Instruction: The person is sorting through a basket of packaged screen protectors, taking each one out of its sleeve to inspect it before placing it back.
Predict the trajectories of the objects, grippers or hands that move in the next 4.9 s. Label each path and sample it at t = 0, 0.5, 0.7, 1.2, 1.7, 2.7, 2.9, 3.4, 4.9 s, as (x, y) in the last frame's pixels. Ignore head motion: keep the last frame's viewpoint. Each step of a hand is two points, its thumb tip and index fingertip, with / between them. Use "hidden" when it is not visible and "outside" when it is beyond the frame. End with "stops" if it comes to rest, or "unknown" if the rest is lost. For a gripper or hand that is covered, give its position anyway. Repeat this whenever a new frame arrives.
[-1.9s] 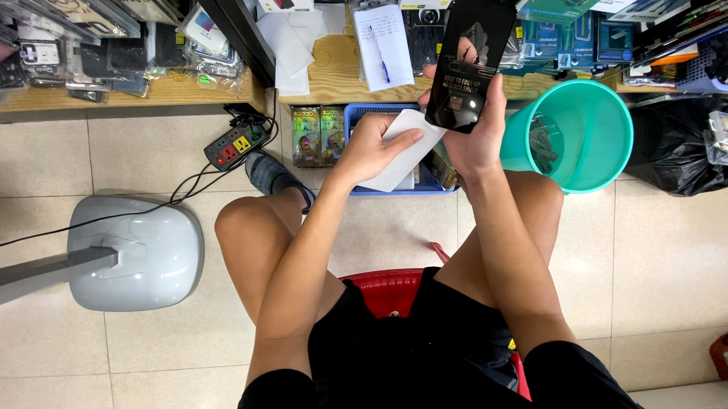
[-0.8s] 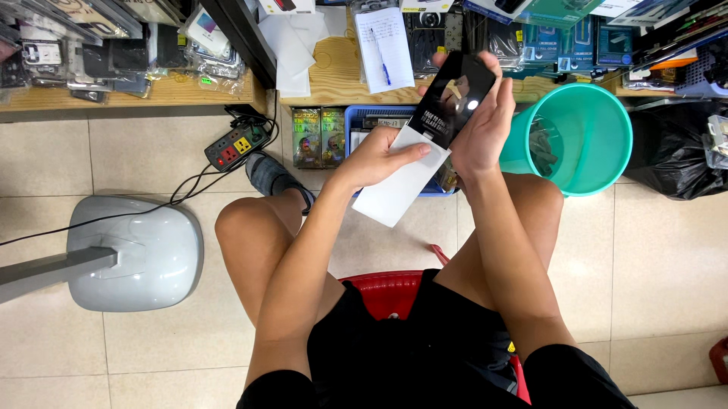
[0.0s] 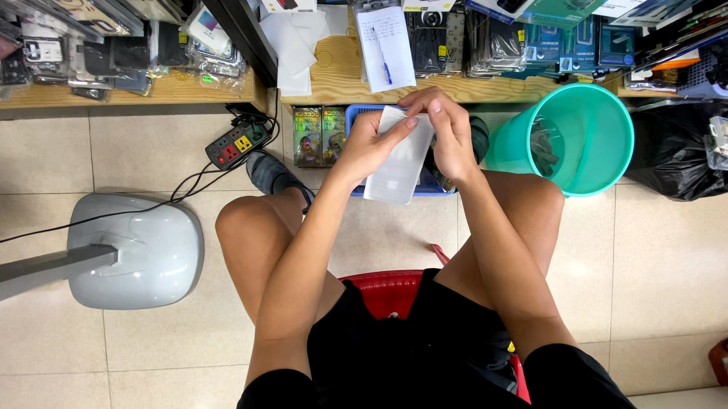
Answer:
white translucent sleeve: (398, 157) (385, 100) (375, 107) (391, 116) (406, 160) stops
white translucent sleeve: hidden (374, 161) (374, 161) (374, 161) (374, 161) (374, 161) (374, 161) (381, 149) (351, 110)
left hand: (414, 121)/(413, 132) (365, 89)/(392, 73) (337, 85)/(363, 68) (343, 100)/(353, 107) (343, 94)/(352, 101) (352, 90)/(345, 89) (350, 87)/(344, 87) (355, 89)/(351, 89) (354, 82)/(294, 69)
right hand: (435, 101)/(406, 112) (377, 137)/(412, 76) (369, 152)/(399, 90) (379, 147)/(408, 122) (395, 178)/(421, 171) (403, 191)/(405, 197) (403, 180)/(402, 191) (382, 160)/(392, 161) (371, 116)/(368, 131)

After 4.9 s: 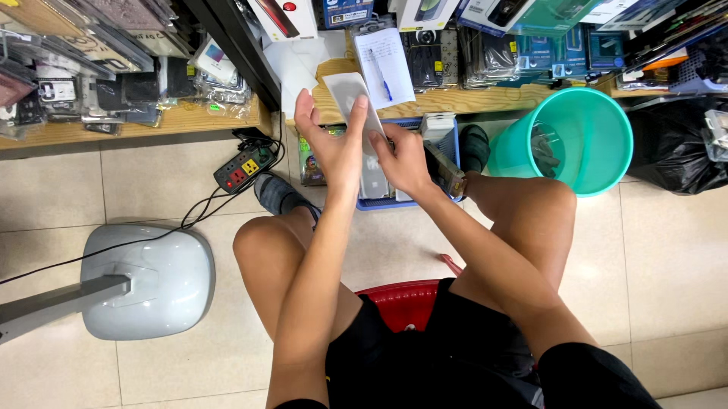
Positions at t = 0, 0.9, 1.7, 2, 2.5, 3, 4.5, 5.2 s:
white translucent sleeve: (359, 127) (387, 141) (415, 129) (418, 131) (421, 135) (423, 151) (385, 108) (377, 103)
black glass screen protector: hidden hidden hidden hidden (441, 108) (454, 104) (409, 116) (405, 113)
left hand: (361, 100)/(302, 92) (400, 106)/(375, 86) (409, 155)/(407, 95) (411, 158)/(414, 100) (434, 160)/(413, 99) (439, 171)/(429, 112) (383, 106)/(384, 101) (377, 105)/(373, 91)
right hand: (377, 132)/(375, 147) (392, 182)/(384, 157) (440, 116)/(440, 117) (425, 127)/(425, 130) (440, 124)/(434, 91) (427, 147)/(431, 92) (440, 114)/(394, 125) (433, 114)/(390, 125)

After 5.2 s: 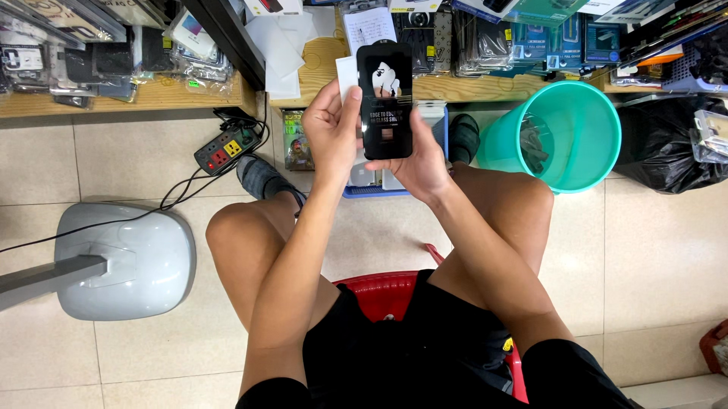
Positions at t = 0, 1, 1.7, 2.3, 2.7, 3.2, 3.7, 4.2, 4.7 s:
white translucent sleeve: (350, 91) (342, 85) (343, 85) (344, 85) (345, 84) (347, 83) (350, 86) (354, 87) (359, 105)
right hand: (415, 104)/(371, 113) (371, 147)/(369, 120) (412, 114)/(362, 109) (411, 113)/(363, 109) (412, 113)/(369, 102) (413, 114)/(370, 103) (425, 116)/(369, 112) (380, 129)/(388, 87) (410, 111)/(409, 86)

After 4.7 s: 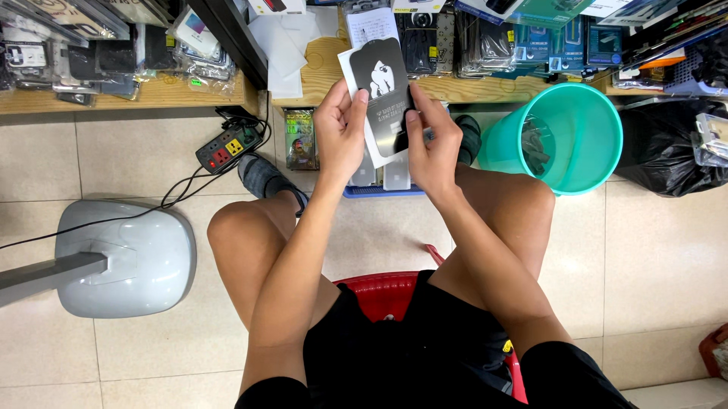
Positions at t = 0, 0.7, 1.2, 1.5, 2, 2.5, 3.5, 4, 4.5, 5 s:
right hand: (414, 111)/(413, 85) (412, 110)/(412, 91) (411, 117)/(415, 97) stops

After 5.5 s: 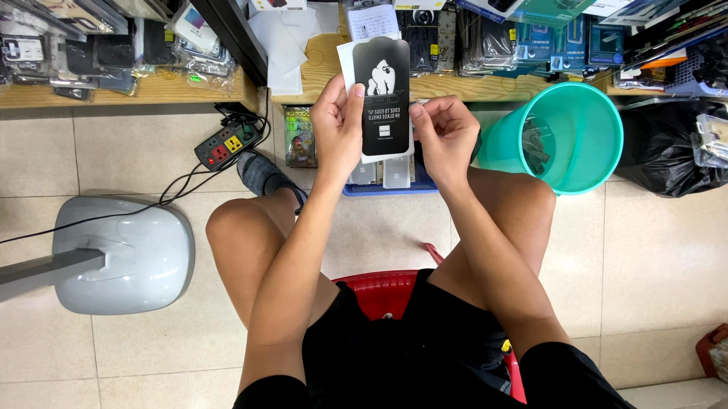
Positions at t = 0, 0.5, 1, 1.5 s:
white translucent sleeve: (362, 100) (369, 91) (384, 106) (395, 128)
black glass screen protector: (382, 97) (399, 106) (418, 105) (490, 68)
left hand: (360, 86)/(366, 70) (379, 98)/(367, 73) (380, 94)/(386, 109) (400, 117)/(394, 133)
right hand: (415, 106)/(422, 116) (400, 113)/(421, 91) (397, 126)/(439, 78) (519, 79)/(503, 36)

